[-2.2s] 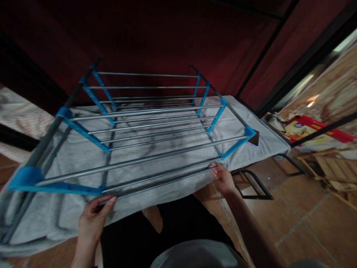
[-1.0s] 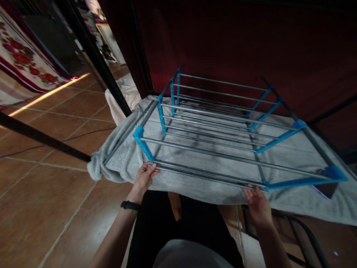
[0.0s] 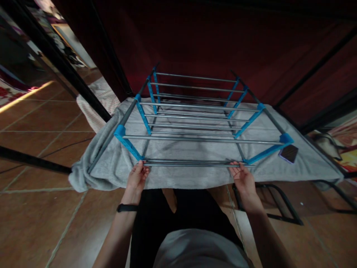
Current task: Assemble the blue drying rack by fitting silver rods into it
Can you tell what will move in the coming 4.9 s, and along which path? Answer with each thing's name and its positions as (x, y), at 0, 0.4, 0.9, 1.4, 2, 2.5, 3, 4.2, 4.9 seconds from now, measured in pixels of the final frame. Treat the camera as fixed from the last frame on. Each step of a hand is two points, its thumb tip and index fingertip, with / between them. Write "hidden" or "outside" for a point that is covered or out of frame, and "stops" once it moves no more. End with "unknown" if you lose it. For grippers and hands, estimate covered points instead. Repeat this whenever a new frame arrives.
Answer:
silver metal rod: (192, 165) (194, 165) (195, 169) (195, 169) (197, 169) (197, 170) (196, 169) (190, 167) (189, 167)
left hand: (141, 161)/(144, 163) (144, 163)/(144, 162) (151, 165)/(148, 166) (153, 170)/(151, 168) (148, 173)/(153, 169) (148, 174)/(155, 169) (148, 172)/(151, 168) (144, 162)/(141, 165) (144, 160)/(140, 167)

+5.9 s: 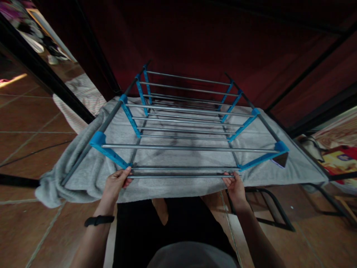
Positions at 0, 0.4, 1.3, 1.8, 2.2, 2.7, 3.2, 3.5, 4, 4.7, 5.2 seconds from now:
left hand: (131, 168)/(130, 175) (128, 174)/(127, 174) stops

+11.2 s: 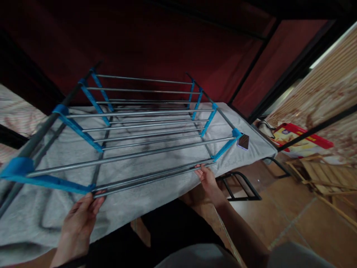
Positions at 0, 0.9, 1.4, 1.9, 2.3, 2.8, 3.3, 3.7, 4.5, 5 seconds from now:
silver metal rod: (162, 178) (163, 179) (164, 180) (163, 179) (164, 180) (163, 182) (140, 192) (120, 200) (117, 184) (127, 169)
left hand: (94, 197)/(91, 198) (95, 197)/(93, 198) (97, 195)/(93, 199) (97, 194)/(94, 198) (97, 196)/(95, 198) (102, 200)/(100, 197) (131, 197)/(130, 193) (142, 196)/(144, 192) (145, 191)/(145, 182) (145, 188)/(146, 177)
right hand: (201, 166)/(204, 167) (201, 167)/(203, 168) (201, 166)/(203, 167) (202, 166)/(202, 168) (201, 169)/(202, 169) (201, 169)/(202, 168) (193, 173)/(194, 173) (187, 181)/(189, 180) (179, 193)/(173, 202) (172, 201)/(176, 217)

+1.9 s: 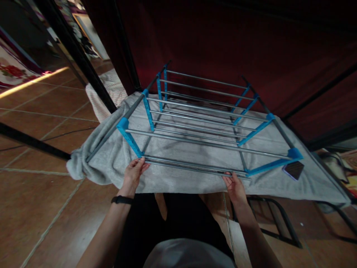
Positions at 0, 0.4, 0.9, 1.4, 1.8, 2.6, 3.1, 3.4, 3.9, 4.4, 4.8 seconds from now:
silver metal rod: (194, 169) (194, 170) (193, 171) (175, 171) (162, 170) (163, 157) (174, 148) (190, 138) (206, 173) (193, 177) (184, 178)
left hand: (145, 159)/(143, 161) (145, 160)/(143, 161) (148, 164)/(147, 161) (170, 171)/(169, 168) (181, 174)/(181, 172) (187, 171)/(186, 164) (190, 167)/(190, 160) (197, 170)/(198, 162) (200, 179)/(204, 173) (190, 179)/(195, 176) (189, 180)/(193, 177)
right hand: (233, 173)/(232, 175) (232, 176)/(233, 176) (232, 175)/(233, 175) (223, 176)/(224, 176) (216, 181)/(217, 180) (203, 188)/(197, 193) (197, 191)/(198, 207) (199, 190)/(197, 195) (212, 182)/(209, 181) (213, 185)/(216, 182) (218, 180)/(218, 178)

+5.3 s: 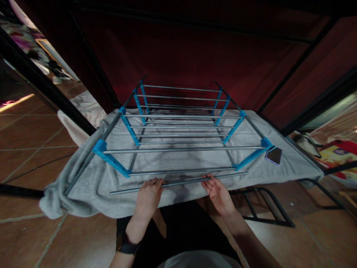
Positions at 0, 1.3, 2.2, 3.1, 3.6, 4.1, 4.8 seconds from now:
silver metal rod: (183, 182) (188, 178) (183, 175) stops
left hand: (162, 187)/(165, 186) (140, 186)/(140, 184) (139, 182)/(135, 180) (133, 179)/(130, 178) stops
right hand: (211, 179)/(211, 177) (216, 174)/(215, 173) (225, 171)/(226, 170) (227, 169)/(227, 169) (225, 169)/(225, 169) (225, 171)/(225, 171) (224, 172)/(225, 172)

